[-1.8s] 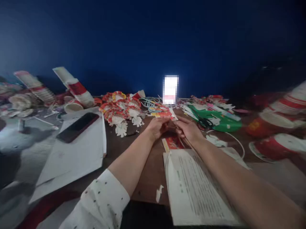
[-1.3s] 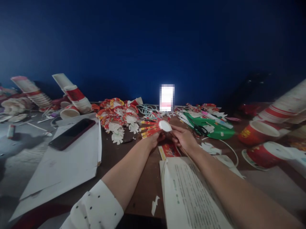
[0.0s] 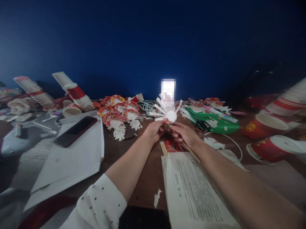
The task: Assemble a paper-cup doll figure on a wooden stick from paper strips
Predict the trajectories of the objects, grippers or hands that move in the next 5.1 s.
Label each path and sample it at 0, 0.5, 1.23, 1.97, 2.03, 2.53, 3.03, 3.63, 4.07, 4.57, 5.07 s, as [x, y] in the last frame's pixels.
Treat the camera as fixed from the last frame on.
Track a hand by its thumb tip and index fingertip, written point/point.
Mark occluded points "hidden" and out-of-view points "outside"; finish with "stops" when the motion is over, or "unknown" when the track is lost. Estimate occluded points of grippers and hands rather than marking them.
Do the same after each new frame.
red and white paper cup cut into fanned strips: [169, 113] [170, 113] [175, 112] [175, 114] [176, 115] [174, 114] [175, 114] [175, 114] [176, 113] stops
thin wooden stick: [185, 144] [185, 145] [194, 139] [185, 141] [185, 141] [183, 141] [184, 141] [183, 140] [184, 140] [186, 141] [181, 141]
right hand: [168, 126]/[166, 124] [168, 125]/[167, 122] [177, 121]/[180, 120] [170, 127]/[170, 123] [171, 127]/[169, 122] [170, 129]/[167, 120] [171, 128]/[167, 120] [171, 126]/[167, 119] [171, 126]/[167, 119] [172, 127]/[167, 120] [173, 127]/[167, 120]

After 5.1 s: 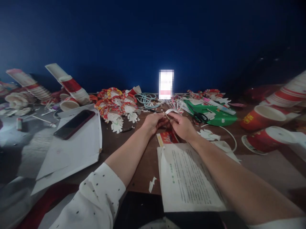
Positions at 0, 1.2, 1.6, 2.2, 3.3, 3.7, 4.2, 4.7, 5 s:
red and white paper cup cut into fanned strips: [174, 107] [177, 105] [177, 105] [177, 106] [182, 106] [182, 108] [182, 106] [181, 106] [179, 107]
thin wooden stick: [177, 133] [172, 130] [172, 130] [170, 128] [175, 132] stops

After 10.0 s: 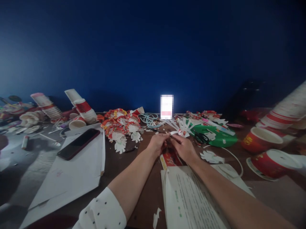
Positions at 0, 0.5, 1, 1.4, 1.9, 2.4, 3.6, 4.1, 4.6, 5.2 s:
red and white paper cup cut into fanned strips: [183, 130] [183, 129] [182, 128] [183, 128] [182, 125] [180, 127] [166, 131] [168, 131] [173, 127] [173, 127]
thin wooden stick: [177, 153] [177, 153] [177, 153] [177, 153] [177, 152] [177, 154] [179, 156] [179, 157] [181, 156] [191, 157]
right hand: [170, 139]/[165, 137] [172, 138]/[166, 137] [172, 137]/[167, 138] [172, 138]/[167, 135] [172, 138]/[168, 132] [169, 139]/[165, 136] [171, 140]/[167, 141] [172, 140]/[169, 142] [168, 139]/[172, 141] [172, 140]/[174, 140]

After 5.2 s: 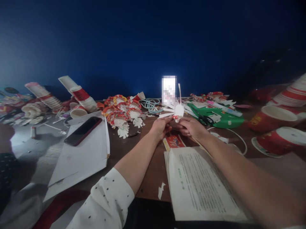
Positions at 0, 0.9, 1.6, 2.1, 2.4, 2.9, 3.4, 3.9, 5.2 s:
red and white paper cup cut into fanned strips: [176, 109] [182, 106] [176, 111] [177, 112] [180, 110] [176, 110] [174, 110] [179, 112] [175, 112]
thin wooden stick: [195, 139] [195, 140] [192, 140] [183, 138] [182, 139] [189, 138] stops
right hand: [175, 122]/[177, 123] [177, 121]/[180, 121] [173, 123]/[177, 126] [176, 123]/[177, 130] [176, 122]/[174, 128] [171, 123]/[173, 124] [172, 124]/[170, 120] [172, 125]/[175, 124] [171, 125]/[171, 123]

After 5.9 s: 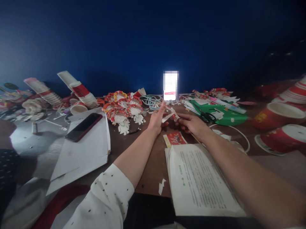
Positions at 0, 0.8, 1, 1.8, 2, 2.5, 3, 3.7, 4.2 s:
red and white paper cup cut into fanned strips: [170, 113] [164, 106] [170, 107] [179, 104] [174, 106] [180, 106] [184, 107] [186, 104] [185, 103]
thin wooden stick: [191, 133] [186, 131] [188, 131] [195, 132] [192, 134] stops
right hand: [176, 121]/[173, 115] [176, 122]/[172, 120] [176, 120]/[173, 117] [184, 113]/[185, 112] [180, 114]/[180, 115] [175, 120]/[174, 117] [175, 121]/[172, 115] stops

